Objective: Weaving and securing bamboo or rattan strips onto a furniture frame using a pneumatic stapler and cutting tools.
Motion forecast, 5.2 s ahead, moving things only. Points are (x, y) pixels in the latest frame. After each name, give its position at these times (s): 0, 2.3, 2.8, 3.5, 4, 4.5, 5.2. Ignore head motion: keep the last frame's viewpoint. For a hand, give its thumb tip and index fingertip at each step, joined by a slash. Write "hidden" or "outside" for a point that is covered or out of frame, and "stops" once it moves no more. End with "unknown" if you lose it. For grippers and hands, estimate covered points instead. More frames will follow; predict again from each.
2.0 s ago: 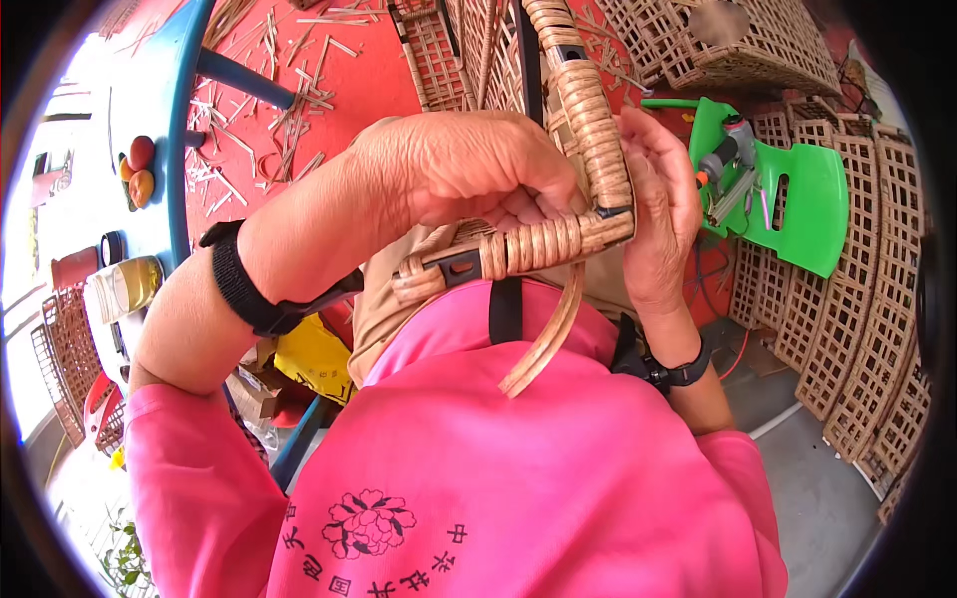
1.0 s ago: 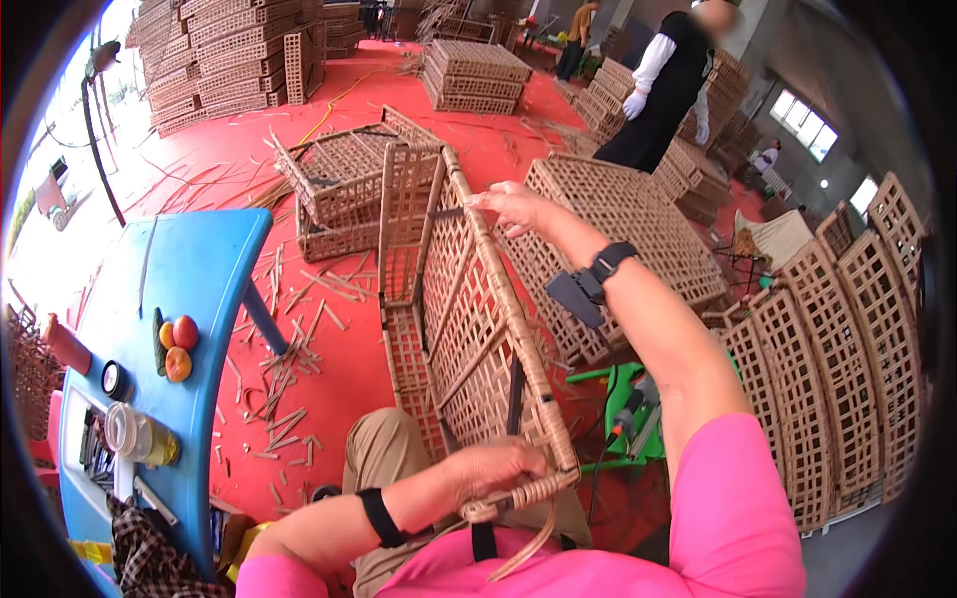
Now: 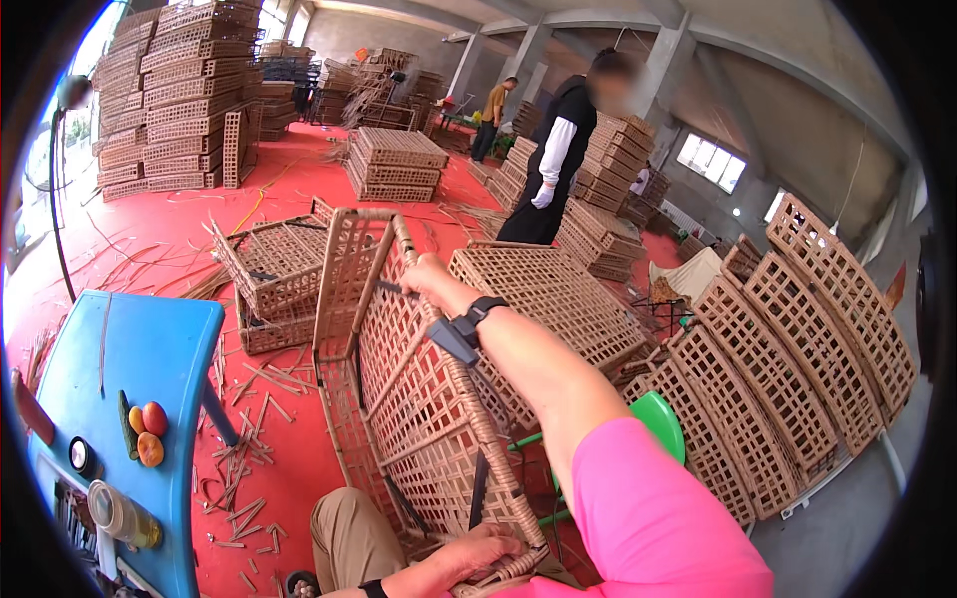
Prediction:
woven rattan furniture frame: (411, 381) (435, 476) (447, 475) (469, 466) (466, 444) stops
gray pneumatic stapler: hidden (582, 448) (588, 444) (549, 497) (500, 521) stops
thin rattan strip: hidden (426, 586) (428, 585) (431, 581) (446, 577) stops
left hand: (521, 557)/(524, 555) (454, 550)/(449, 556) (460, 553)/(455, 556) (467, 546)/(461, 548) (476, 546)/(476, 545) (473, 545)/(484, 537) (480, 543)/(489, 538)
right hand: (404, 288)/(409, 280) (570, 452)/(587, 454) (578, 442)/(585, 442) (569, 507)/(555, 502) (504, 526)/(505, 519) (497, 527)/(499, 521) (495, 531)/(504, 524)

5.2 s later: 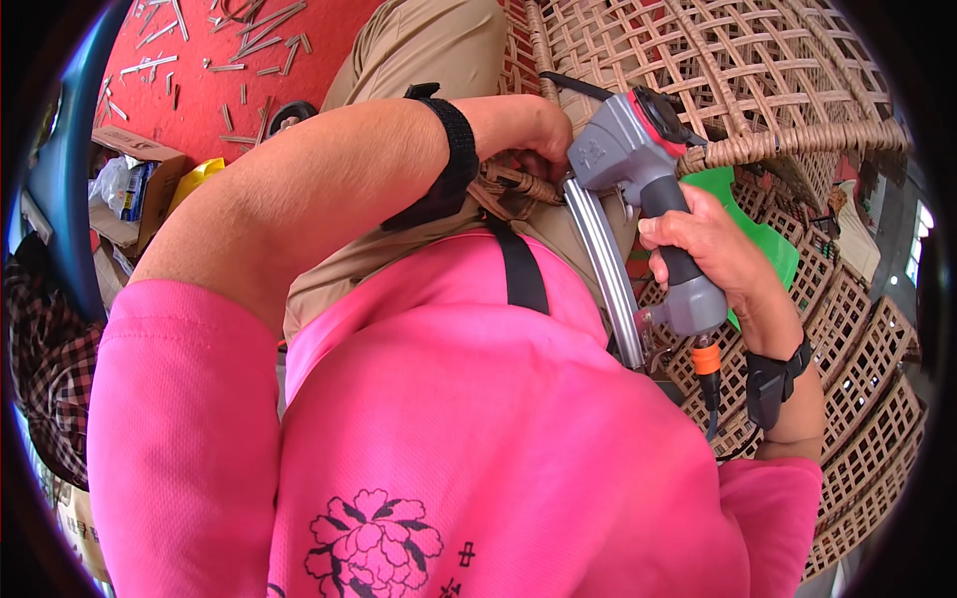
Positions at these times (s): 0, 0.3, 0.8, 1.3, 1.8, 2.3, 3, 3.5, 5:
woven rattan furniture frame: (658, 67) (660, 67) (657, 71) (638, 93) (596, 57) (574, 56) (604, 57) (611, 56) (606, 67)
gray pneumatic stapler: (646, 212) (646, 209) (648, 214) (752, 289) (698, 242) (697, 188) (707, 198) stops
pink-handled cutters: hidden hidden hidden hidden hidden hidden (749, 272) (749, 272) (771, 265)
thin rattan strip: (486, 199) (485, 196) (481, 197) (463, 197) hidden hidden hidden (462, 205) (462, 205)
left hand: (557, 185)/(571, 187) (565, 186)/(565, 188) (545, 185)/(552, 185) (553, 183)/(542, 177) (522, 175)/(515, 170) (520, 172)/(510, 170) (526, 188)/(530, 154) (519, 130)/(539, 98) (542, 180)/(546, 147)
right hand: (639, 223)/(648, 219) (640, 223)/(648, 222) (642, 228)/(650, 225) (755, 341)/(747, 296) (689, 250)/(704, 233) (679, 177)/(703, 189) (660, 106)/(695, 90) (679, 131)/(684, 107) (760, 284)/(765, 282)

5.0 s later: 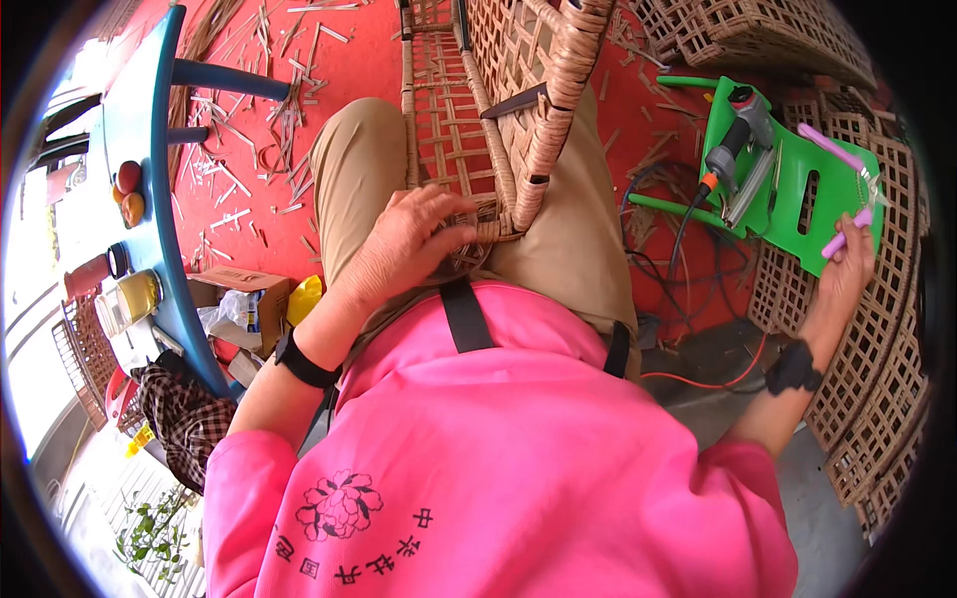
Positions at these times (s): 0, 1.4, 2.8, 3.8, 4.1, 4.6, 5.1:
pink-handled cutters: (852, 187) (440, 239) (445, 241) (454, 250) stops
left hand: (470, 235)/(470, 203) (409, 284)/(444, 194) (420, 276)/(453, 209) (437, 277)/(458, 216) (433, 270)/(452, 233) (438, 268)/(450, 239) (438, 278)/(451, 220)
right hand: (842, 220)/(848, 214) (531, 289)/(528, 271) (541, 238)/(523, 206) (538, 240)/(521, 214) (536, 238)/(520, 214) (538, 236)/(519, 207) (535, 235)/(519, 205)

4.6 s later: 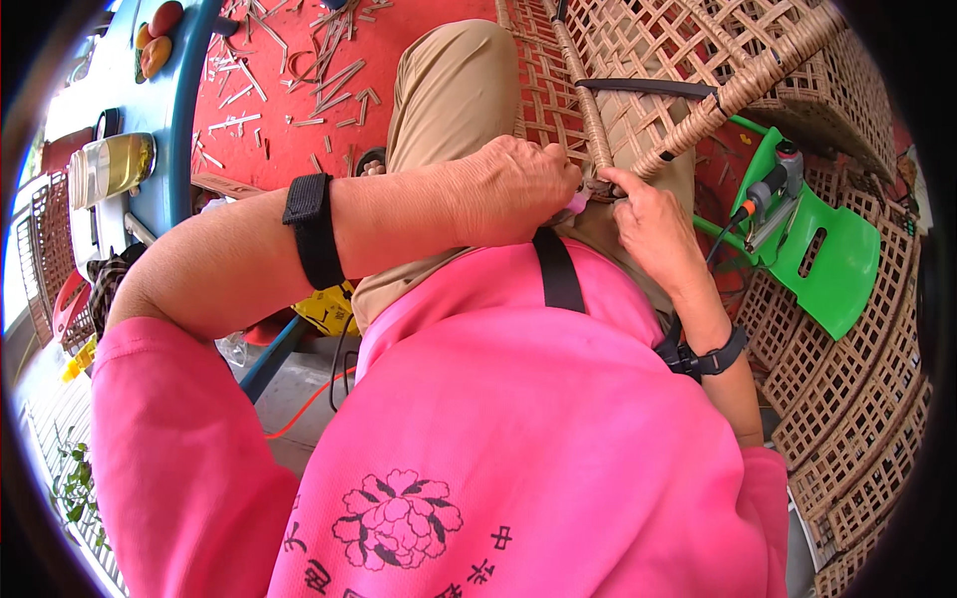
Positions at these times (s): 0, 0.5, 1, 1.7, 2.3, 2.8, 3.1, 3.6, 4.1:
woven rattan furniture frame: (643, 67) (641, 68) (638, 64) (639, 75) (658, 52) (659, 39) (623, 55) (651, 42) (741, 0)
pink-handled cutters: (574, 197) (570, 195) (549, 194) (529, 129) (647, 121) (792, 262) (783, 270) (774, 244) hidden
left hand: (524, 205)/(547, 179) (524, 216)/(550, 162) (522, 215)/(526, 159) (524, 181)/(499, 114) (664, 194)/(601, 77) (580, 213)/(606, 161) (556, 195)/(572, 163) (587, 182)/(593, 146) (662, 249)/(660, 212)
right hand: (625, 204)/(608, 173) (626, 202)/(613, 170) (623, 187)/(623, 187) (599, 180)/(602, 174) (659, 123)/(607, 111) (786, 255)/(779, 233) (780, 245)/(779, 248) (804, 227)/(810, 239) (805, 89)/(833, 76)

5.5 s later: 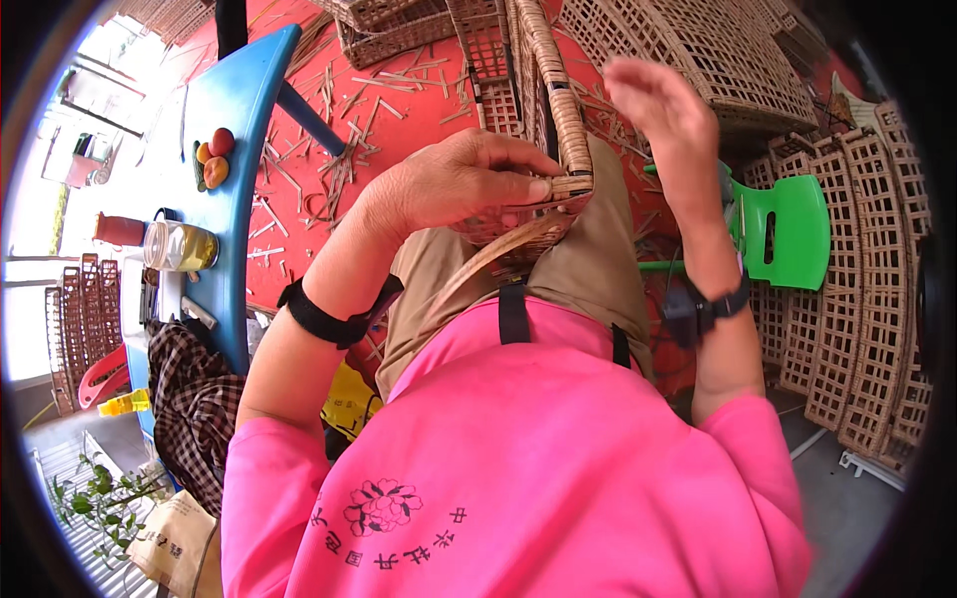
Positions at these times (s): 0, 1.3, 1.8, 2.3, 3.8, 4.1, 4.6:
woven rattan furniture frame: (531, 105) (532, 101) (554, 108) (548, 108) (574, 83) (583, 86) (584, 97)
thin rattan strip: (486, 257) (656, 135) (660, 151) (621, 93) (600, 130) (597, 130) (652, 130)
left hand: (550, 193)/(560, 185) (575, 216)/(547, 187) (595, 220)/(566, 196) (594, 227)/(565, 199) (616, 205)/(564, 192) (616, 186)/(568, 187) (601, 156)/(569, 179)
right hand: (599, 103)/(604, 70) (677, 153)/(645, 175) (675, 175)/(649, 196) (631, 102)/(598, 125) (582, 85)/(581, 88) (582, 86)/(582, 90) (669, 85)/(645, 74)

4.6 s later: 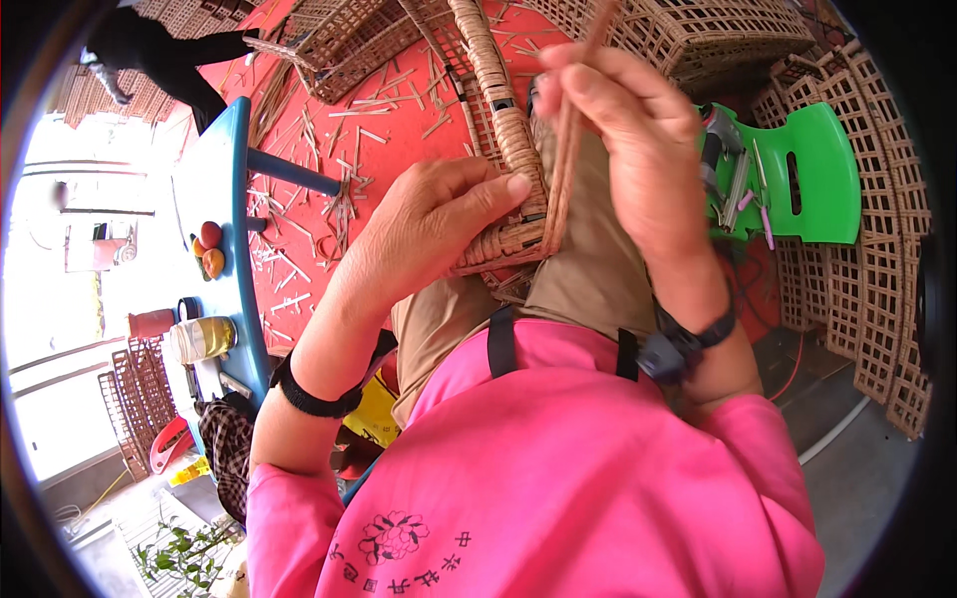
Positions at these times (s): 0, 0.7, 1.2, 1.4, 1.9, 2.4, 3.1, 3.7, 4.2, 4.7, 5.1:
woven rattan furniture frame: (486, 120) (477, 114) (481, 107) (480, 115) (477, 108) (484, 102) (487, 114) (491, 120) (495, 169) (497, 156) (502, 155)
thin rattan strip: (568, 142) (578, 291) (560, 268) (543, 249) (546, 252) (541, 254) (540, 272) (537, 265) (528, 196) (547, 123) (549, 124)
left hand: (523, 187)/(501, 219) (512, 229)/(496, 224) (513, 230)/(500, 227) (513, 224)/(502, 221) (528, 210)/(511, 206) (526, 204)/(506, 209) (517, 205)/(489, 206) (526, 208)/(512, 185) (511, 108)/(512, 88) (555, 10)/outside (549, 22)/(547, 13)
right hand: (570, 72)/(541, 65) (559, 257)/(561, 304) (557, 252)/(557, 295) (545, 238)/(541, 275) (549, 260)/(546, 290) (534, 259)/(538, 294) (536, 255)/(536, 291) (517, 308)/(539, 309) (532, 303)/(570, 290) (527, 252)/(558, 190) (535, 250)/(555, 179)

